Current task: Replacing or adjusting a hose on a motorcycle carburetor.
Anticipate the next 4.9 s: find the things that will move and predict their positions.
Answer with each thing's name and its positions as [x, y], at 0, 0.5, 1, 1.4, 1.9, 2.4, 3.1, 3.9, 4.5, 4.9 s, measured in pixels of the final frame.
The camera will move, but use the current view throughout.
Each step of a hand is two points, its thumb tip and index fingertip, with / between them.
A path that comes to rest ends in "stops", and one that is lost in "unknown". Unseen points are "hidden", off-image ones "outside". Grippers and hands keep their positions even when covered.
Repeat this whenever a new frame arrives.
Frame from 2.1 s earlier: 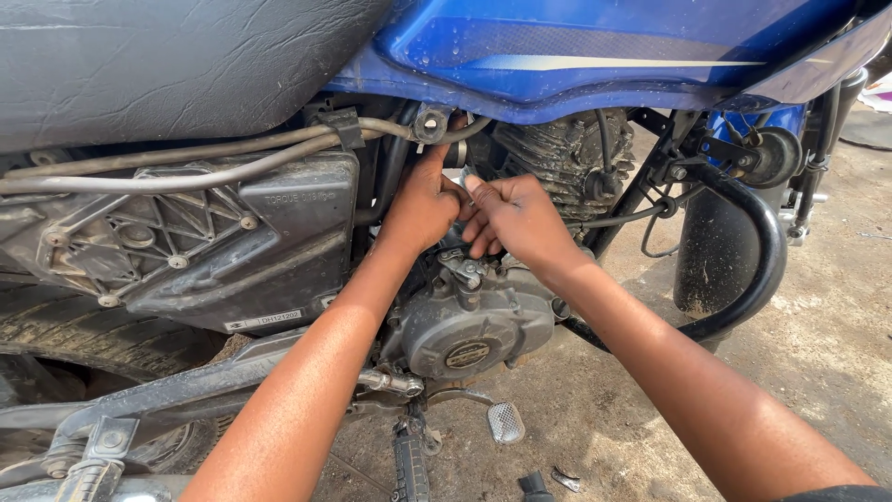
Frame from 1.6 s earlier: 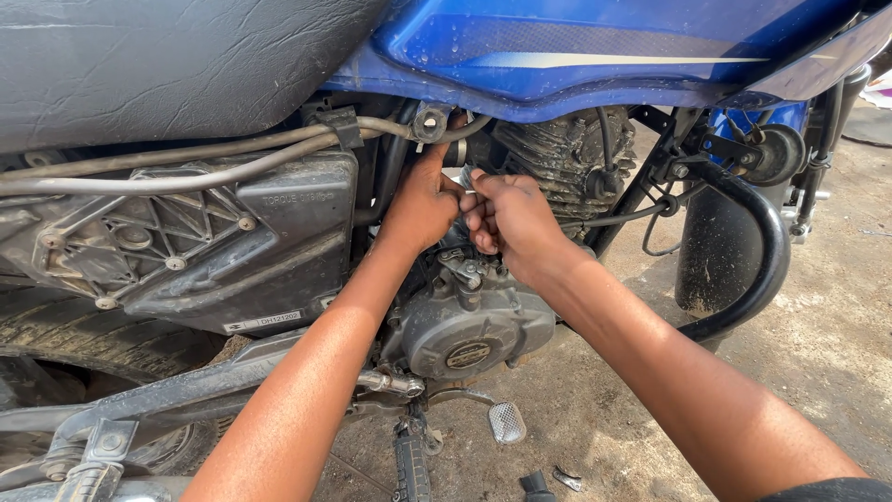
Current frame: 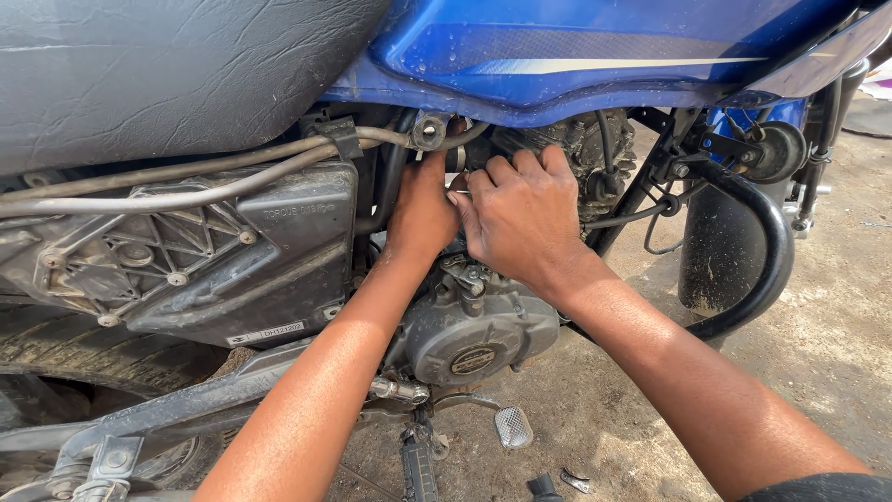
small metal hex key: [457, 191] [474, 187] [488, 184] [476, 180] [476, 190] [476, 199] [472, 196] [467, 192] [456, 179] [450, 174]
left hand: [467, 179]/[456, 121] [465, 180]/[456, 124] [461, 181]/[453, 120] [462, 162]/[457, 141] [449, 178]/[453, 150] [453, 184]/[461, 118] [449, 190]/[459, 124] [467, 178]/[458, 124] [460, 171]/[456, 124] [454, 179]/[455, 124]
right hand: [457, 198]/[478, 191] [467, 178]/[488, 192] [503, 172]/[478, 192] [480, 190]/[484, 209] [480, 201]/[490, 178] [478, 177]/[479, 172] [461, 206]/[487, 201] [472, 172]/[474, 177] [453, 201]/[459, 188] [462, 174]/[475, 177]

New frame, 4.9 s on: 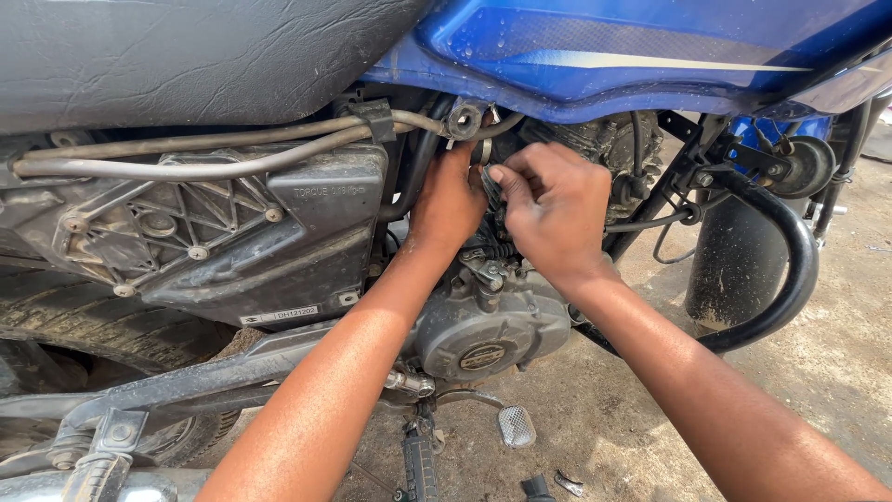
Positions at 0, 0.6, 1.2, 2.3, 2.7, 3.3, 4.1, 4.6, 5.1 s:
small metal hex key: [482, 166] [520, 161] hidden [504, 175] [510, 175] [499, 165] [499, 162] [496, 200] [482, 194]
left hand: [479, 172]/[485, 116] [475, 169]/[483, 110] [476, 177]/[482, 116] [471, 179]/[480, 113] [472, 182]/[480, 119] [471, 182]/[486, 114] [459, 222]/[453, 136] [454, 226]/[447, 182] [473, 217]/[452, 175]
right hand: [494, 167]/[508, 171] [537, 145]/[534, 152] [495, 196]/[515, 197] [505, 191]/[511, 190] [510, 194]/[526, 205] [500, 181]/[511, 203] [512, 176]/[505, 204] [500, 204]/[510, 217] [499, 209]/[507, 213]

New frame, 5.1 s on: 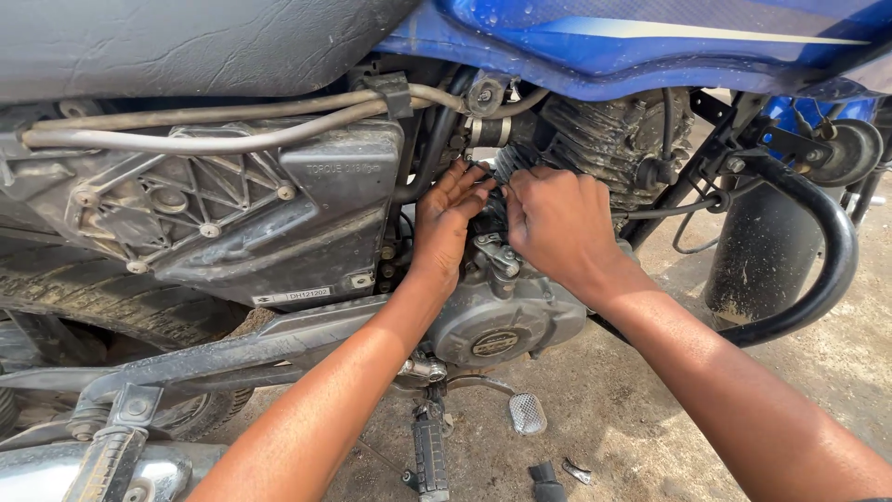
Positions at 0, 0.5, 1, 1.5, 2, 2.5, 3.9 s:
small metal hex key: [495, 177] [500, 181] [504, 184] hidden hidden hidden [477, 190]
left hand: [484, 201]/[464, 158] [497, 178]/[485, 157] [497, 182]/[487, 162] [498, 180]/[490, 164] [481, 195]/[475, 171] [465, 191]/[467, 179] [476, 185]/[472, 178]
right hand: [511, 193]/[520, 197] [511, 200]/[513, 183] [511, 204]/[516, 202] [507, 202]/[508, 193] [488, 215]/[486, 204] [466, 223]/[488, 225] [473, 207]/[496, 228]

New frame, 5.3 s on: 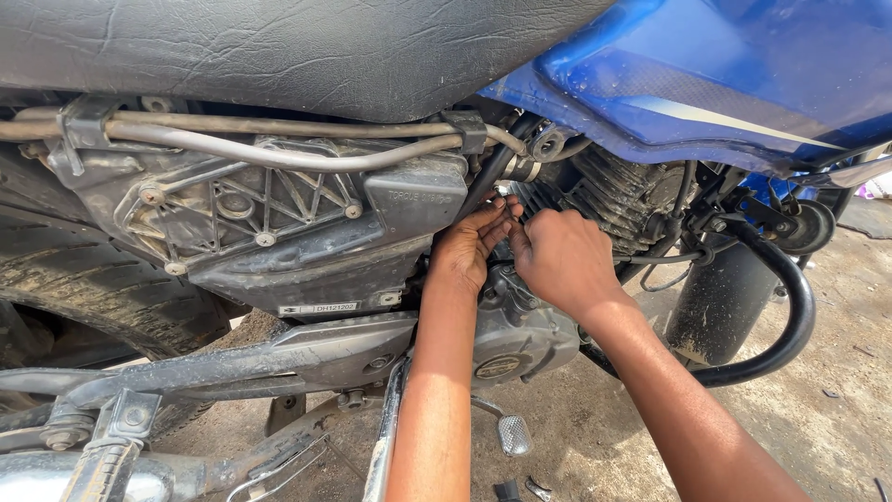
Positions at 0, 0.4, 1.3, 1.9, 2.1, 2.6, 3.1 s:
small metal hex key: [514, 216] [516, 220] [512, 217] [522, 219] [513, 214] [525, 242] hidden
left hand: [501, 202]/[499, 195] [501, 205]/[498, 198] [502, 202]/[499, 195] [511, 206]/[507, 199] [506, 208]/[510, 220] [524, 236]/[532, 257] [528, 237]/[535, 262]
right hand: [515, 234]/[537, 254] [513, 240]/[540, 247] [508, 229]/[521, 265] [521, 235]/[542, 272] [517, 225]/[538, 268] [514, 216]/[541, 253] [508, 213]/[525, 247]

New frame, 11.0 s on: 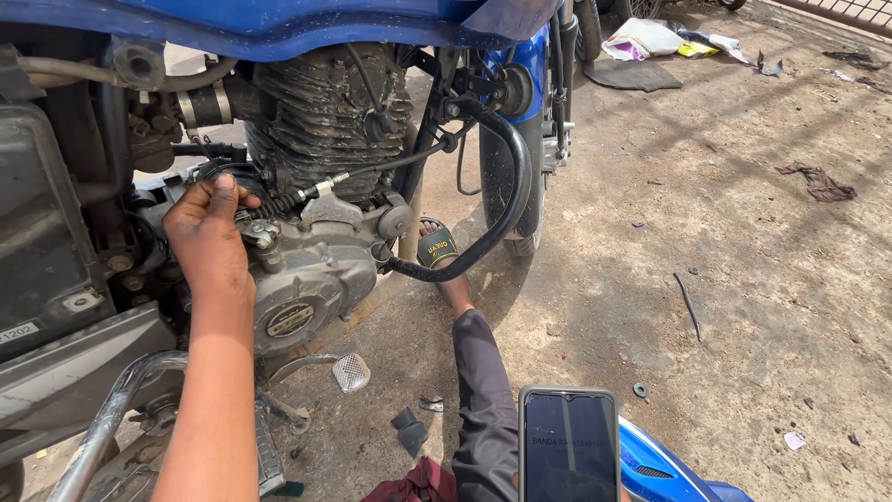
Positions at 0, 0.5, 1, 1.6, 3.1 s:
left hand: [230, 175]/[243, 191] [229, 177]/[245, 192] [220, 177]/[242, 198] [235, 182]/[249, 193] [275, 194]/[281, 198]

